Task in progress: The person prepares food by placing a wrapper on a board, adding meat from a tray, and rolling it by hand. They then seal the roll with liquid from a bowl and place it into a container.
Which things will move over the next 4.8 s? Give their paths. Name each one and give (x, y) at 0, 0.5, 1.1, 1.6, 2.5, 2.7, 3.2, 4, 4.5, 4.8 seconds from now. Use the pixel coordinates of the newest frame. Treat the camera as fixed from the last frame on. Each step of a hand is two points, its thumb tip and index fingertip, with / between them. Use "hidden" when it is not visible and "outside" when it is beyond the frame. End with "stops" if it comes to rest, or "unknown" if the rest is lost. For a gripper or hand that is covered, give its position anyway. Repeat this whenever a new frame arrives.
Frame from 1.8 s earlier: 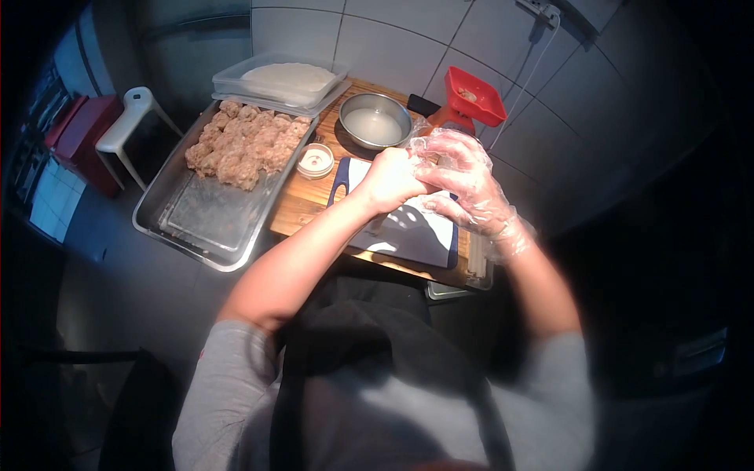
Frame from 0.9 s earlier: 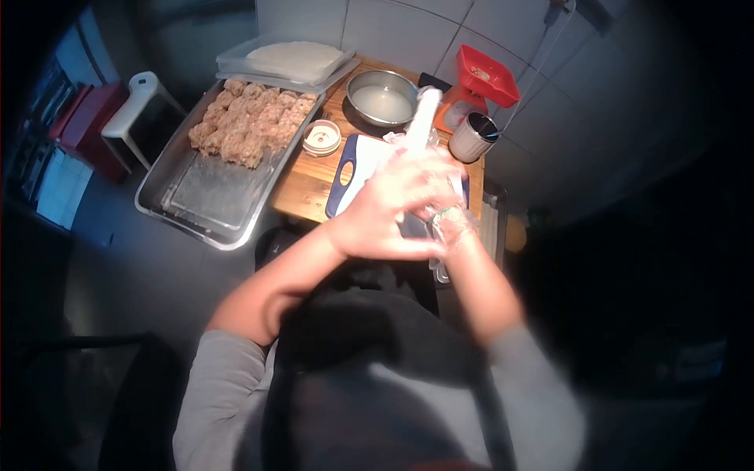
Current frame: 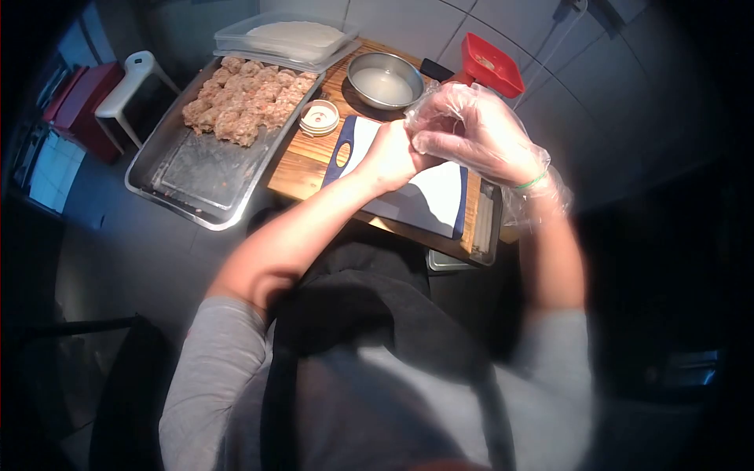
rolled spring roll: hidden hidden hidden hidden (387, 146) (388, 145) (392, 151) (399, 156) (528, 235) (501, 215)
left hand: (451, 154)/(451, 130) (448, 159)/(449, 137) (438, 161)/(436, 150) (454, 153)/(440, 150) (356, 144)/(351, 130) (362, 142)/(358, 140) (377, 146)/(366, 144) (383, 152)/(390, 137) (383, 179)/(394, 146) (385, 183)/(393, 150)
right hand: (427, 142)/(428, 128) (430, 143)/(428, 129) (416, 171)/(425, 140) (423, 183)/(436, 122) (407, 166)/(409, 146) (407, 165)/(410, 149) (408, 166)/(410, 148) (418, 168)/(414, 168) (518, 236)/(522, 237) (496, 223)/(504, 220)

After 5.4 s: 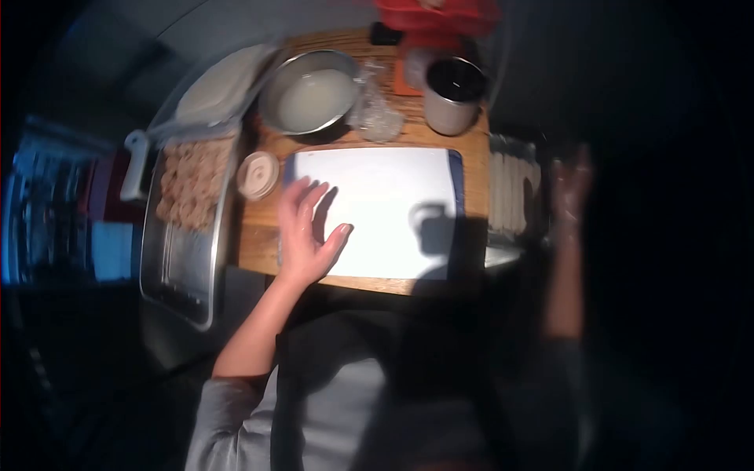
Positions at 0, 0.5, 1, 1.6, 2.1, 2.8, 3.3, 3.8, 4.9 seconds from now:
round white spring roll wrapper: hidden hidden hidden (197, 94) (213, 64) (168, 140) (304, 230) (310, 229) (335, 233)
round white spring roll wrapper: hidden hidden hidden hidden hidden (157, 192) (302, 242) (307, 240) (297, 246)
left hand: (346, 227)/(325, 188) (331, 258)/(326, 227) (328, 254)/(325, 236) (363, 250)/(362, 224) (360, 256)/(362, 228) (252, 266)/(210, 227) (353, 254)/(333, 229) (352, 243)/(349, 239) (334, 255)/(335, 242)
right hand: (556, 162)/(582, 144) (219, 87)/(199, 41) (224, 94)/(226, 85) (215, 91)/(223, 82) (216, 40)/(226, 35) (113, 92)/(125, 77) (383, 225)/(383, 211) (380, 223)/(377, 213) (383, 253)/(389, 234)

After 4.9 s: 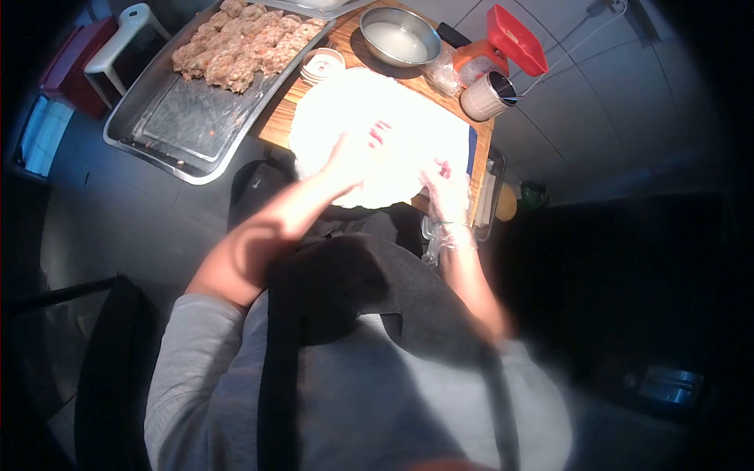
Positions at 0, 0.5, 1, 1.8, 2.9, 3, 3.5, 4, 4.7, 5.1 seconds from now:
round white spring roll wrapper: (389, 135) (454, 184) (509, 164) (392, 149) (381, 148) (379, 145) (375, 143) (390, 143) (409, 134) (483, 102)
round white spring roll wrapper: (348, 132) (363, 148) (378, 149) stops
left hand: (387, 149)/(394, 139) (340, 100)/(352, 92) (392, 117)/(399, 89) (449, 189)/(439, 173) unknown
right hand: (420, 167)/(424, 157) (513, 189)/(512, 184) (543, 146)/(541, 130) (471, 179)/(459, 172) (427, 198)/(434, 182) (431, 191)/(438, 178) (423, 180)/(430, 168) (427, 188)/(430, 178) (438, 138)/(439, 128) (496, 124)/(495, 94)

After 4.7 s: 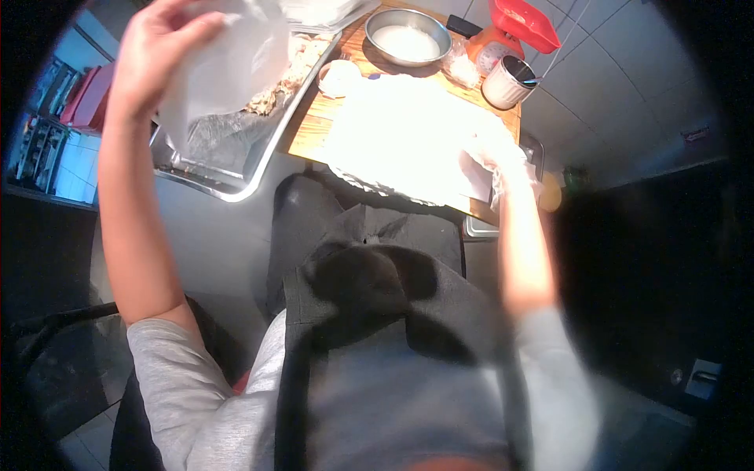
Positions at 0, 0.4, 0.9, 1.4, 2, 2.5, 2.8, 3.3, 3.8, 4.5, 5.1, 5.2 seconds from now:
round white spring roll wrapper: (430, 132) (488, 89) (533, 169) (522, 146) (444, 80) (487, 93) (435, 124) (424, 136) (431, 137) stops
round white spring roll wrapper: (383, 153) (383, 153) (398, 133) outside outside outside outside outside hidden hidden hidden hidden
left hand: (227, 18)/outside (425, 64)/(409, 24) (375, 116)/(367, 102) outside (451, 49)/(445, 37) (425, 72)/(454, 46) (377, 143)/(378, 115) (376, 138)/(376, 120) (381, 124)/(382, 111) (378, 126)/(378, 123) (373, 112)/(381, 103) (377, 119)/(379, 106)
right hand: (459, 132)/(460, 122) (504, 109)/(500, 78) (553, 152)/(557, 146) (535, 134)/(537, 126) (493, 56)/(490, 38) (553, 78)/(558, 68) (508, 53)/(510, 38) (475, 113)/(480, 115) (493, 129)/(497, 116) (256, 112)/(257, 89) (248, 139)/(242, 120) (247, 141)/(243, 128)

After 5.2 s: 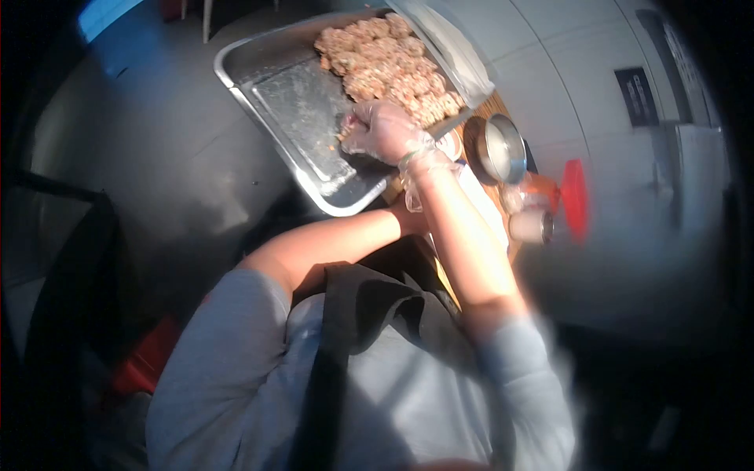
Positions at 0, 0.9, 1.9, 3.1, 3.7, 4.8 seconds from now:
left hand: (461, 211)/(463, 198) (465, 235)/(485, 215) (467, 251)/(470, 242) (456, 239)/(474, 220) (462, 234)/(466, 226) (462, 239)/(476, 217)
right hand: (352, 142)/(351, 123) (491, 257)/(499, 245) (479, 267)/(480, 262) (484, 262)/(492, 244) (467, 244)/(467, 234) (486, 270)/(494, 261)

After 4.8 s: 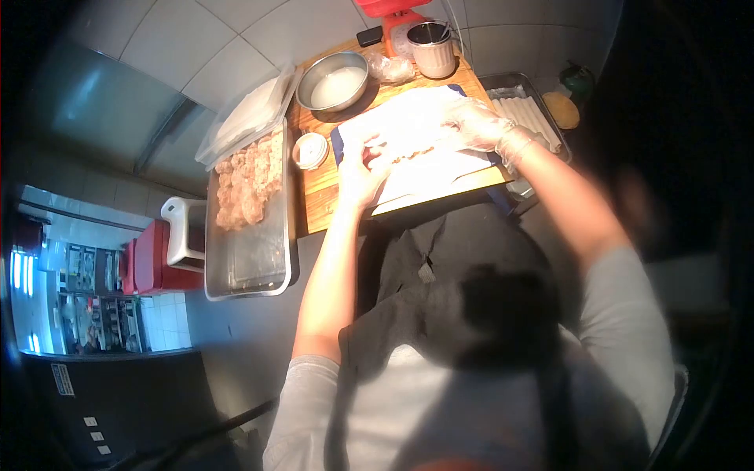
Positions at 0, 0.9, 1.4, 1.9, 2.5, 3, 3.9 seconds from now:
left hand: (392, 161)/(376, 137) (465, 137)/(457, 125) (439, 146)/(433, 131) (438, 144)/(430, 132) (400, 167)/(385, 122) (407, 154)/(403, 131) (395, 158)/(389, 150)
right hand: (446, 136)/(441, 121) (475, 122)/(475, 114) (469, 130)/(467, 118) (441, 143)/(441, 130) (470, 134)/(451, 96) (458, 135)/(452, 124) (398, 151)/(396, 130)

